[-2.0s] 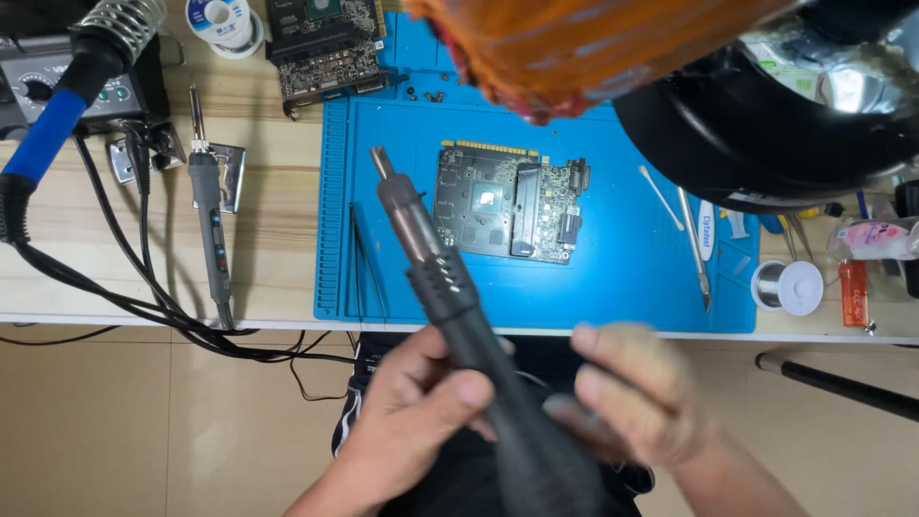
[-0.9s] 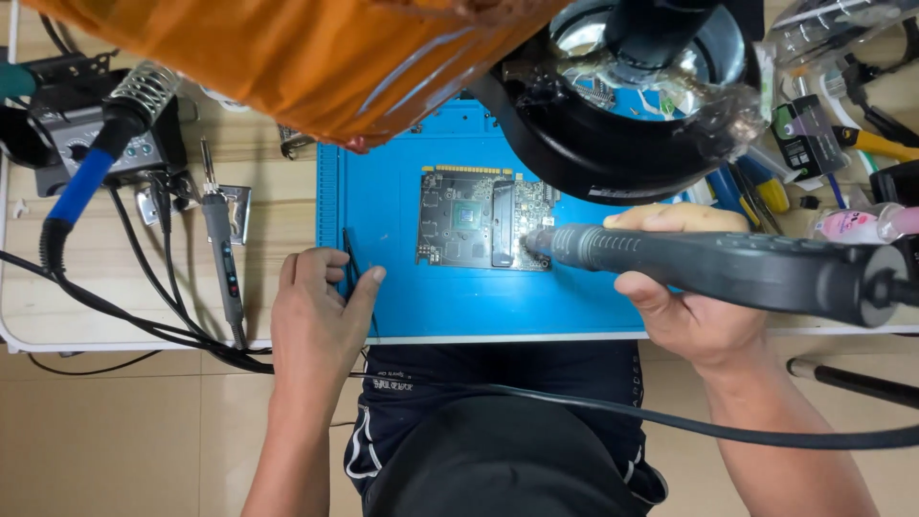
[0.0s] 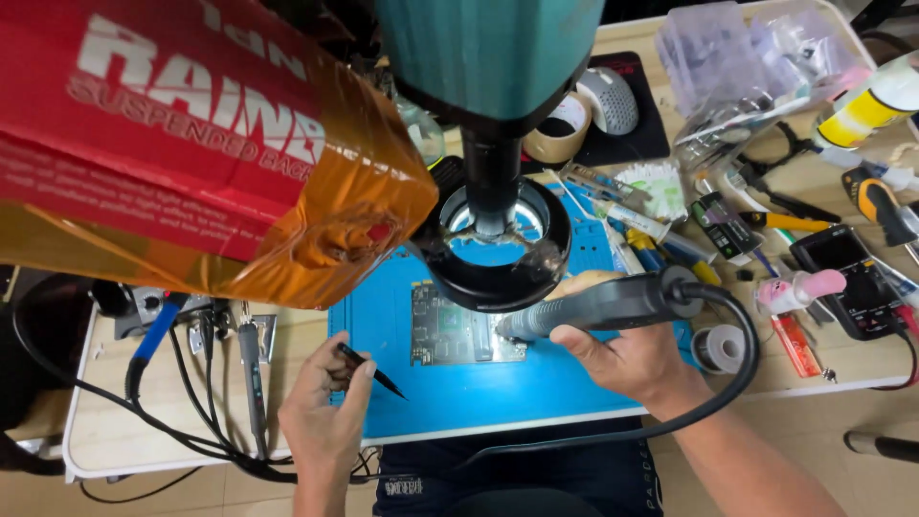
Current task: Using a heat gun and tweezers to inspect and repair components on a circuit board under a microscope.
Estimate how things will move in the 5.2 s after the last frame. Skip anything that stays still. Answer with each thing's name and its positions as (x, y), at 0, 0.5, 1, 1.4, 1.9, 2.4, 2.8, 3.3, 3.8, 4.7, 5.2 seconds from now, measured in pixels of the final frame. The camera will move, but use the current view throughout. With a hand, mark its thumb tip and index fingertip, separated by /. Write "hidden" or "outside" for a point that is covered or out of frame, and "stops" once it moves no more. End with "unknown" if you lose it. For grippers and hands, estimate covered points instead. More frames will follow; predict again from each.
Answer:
dark gray hot air gun: (603, 306) (598, 298) (619, 290) (611, 294) (612, 291) (606, 287) (600, 292) (594, 287) (593, 286) (598, 291) (598, 291)
black tweezers: (369, 369) (373, 374) (347, 367) (352, 370) (355, 369) (359, 369) (365, 370) stops
left hand: (367, 364)/(341, 331) (380, 374)/(382, 369) (353, 366)/(357, 357) (357, 371)/(352, 354) (362, 370)/(357, 354) (369, 370)/(364, 354) (378, 373)/(378, 358) stops
right hand: (559, 333)/(553, 304) (558, 331)/(555, 300) (572, 324)/(561, 292) (551, 324)/(557, 288) (547, 318)/(556, 279) (556, 317)/(564, 286) (557, 323)/(562, 292) (555, 318)/(548, 297) stops

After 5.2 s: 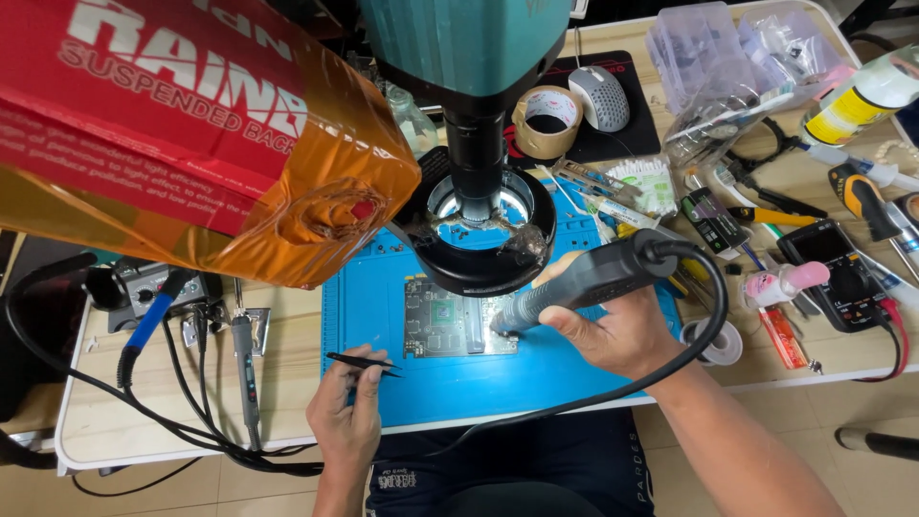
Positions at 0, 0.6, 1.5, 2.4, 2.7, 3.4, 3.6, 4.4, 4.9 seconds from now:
dark gray hot air gun: (586, 281) (602, 283) (595, 291) (593, 300) (603, 300) (597, 301) (597, 301) (596, 298) (583, 298)
right hand: (545, 313)/(541, 290) (549, 311)/(555, 276) (535, 320)/(542, 281) (529, 331)/(540, 287) (538, 326)/(549, 283) (538, 324)/(550, 282) (535, 327)/(547, 283) (533, 329)/(544, 285) (544, 327)/(538, 296)

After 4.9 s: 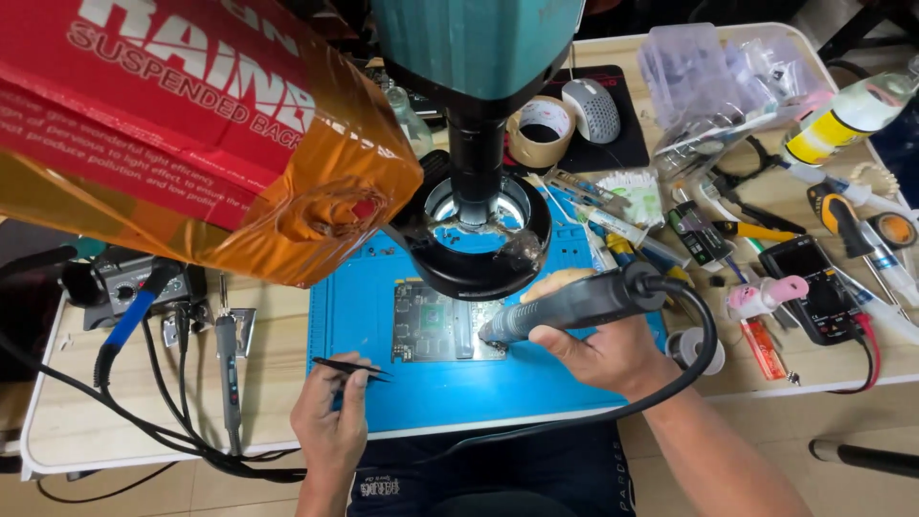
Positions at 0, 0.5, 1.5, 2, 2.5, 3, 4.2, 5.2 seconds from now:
dark gray hot air gun: (574, 306) (572, 307) (576, 305) (575, 304) (593, 301) (586, 307) (574, 316) (573, 317)

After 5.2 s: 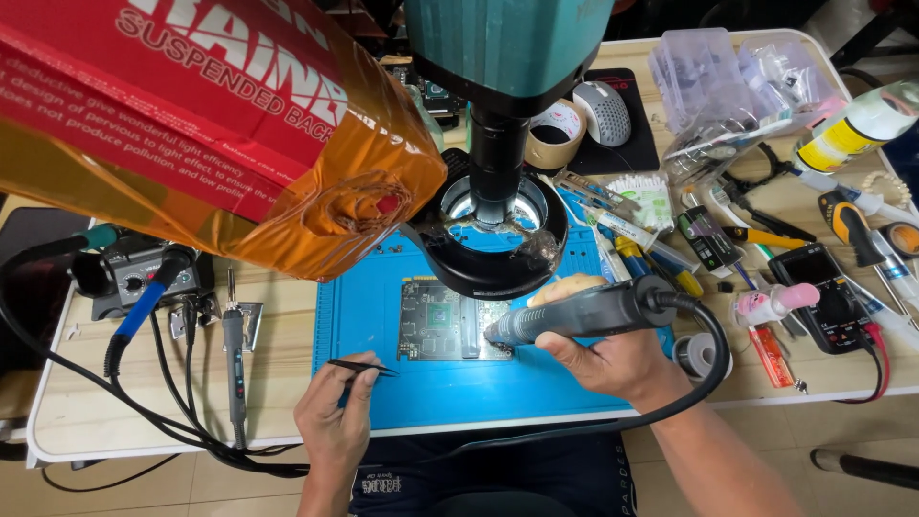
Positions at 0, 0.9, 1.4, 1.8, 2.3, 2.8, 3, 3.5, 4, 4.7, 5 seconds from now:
dark gray hot air gun: (583, 314) (600, 308) (598, 317) (595, 320) (588, 321) (588, 320) (588, 321) (592, 326) (603, 319) (595, 327) (591, 326)
black tweezers: (362, 366) (359, 365) (362, 367) (401, 358) (448, 321) (455, 324) (455, 327) (460, 320) (419, 302) (375, 290) (376, 289)
left hand: (373, 372)/(376, 361) (371, 362)/(377, 361) (374, 365)/(381, 362) (418, 359)/(422, 349) (459, 323)/(463, 323) (468, 329)/(465, 318) (468, 330)/(466, 321) (467, 325)/(469, 320) (430, 303)/(434, 304) (379, 292)/(386, 290) (380, 291)/(385, 291)
right hand: (544, 340)/(539, 304) (535, 335)/(546, 293) (541, 340)/(551, 297) (538, 340)/(551, 297) (539, 345)/(551, 304) (532, 343)/(545, 306) (534, 345)/(546, 307) (550, 349)/(549, 309) (543, 345)/(553, 309) stops

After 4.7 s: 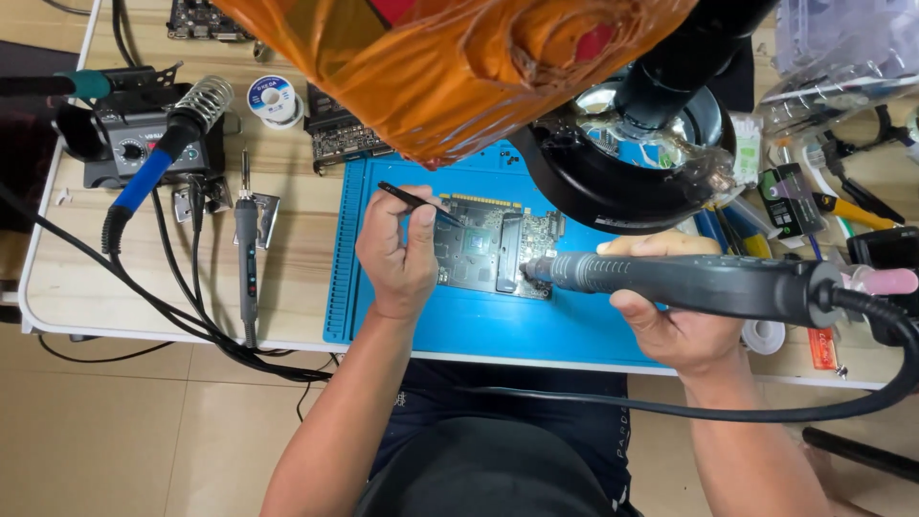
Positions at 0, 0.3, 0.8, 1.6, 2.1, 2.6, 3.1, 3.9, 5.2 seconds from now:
right hand: (608, 292)/(638, 250) (606, 292)/(634, 249) (616, 295)/(640, 253) (607, 299)/(634, 259) (608, 292)/(635, 249) (605, 293)/(630, 251) (598, 294)/(621, 250) stops

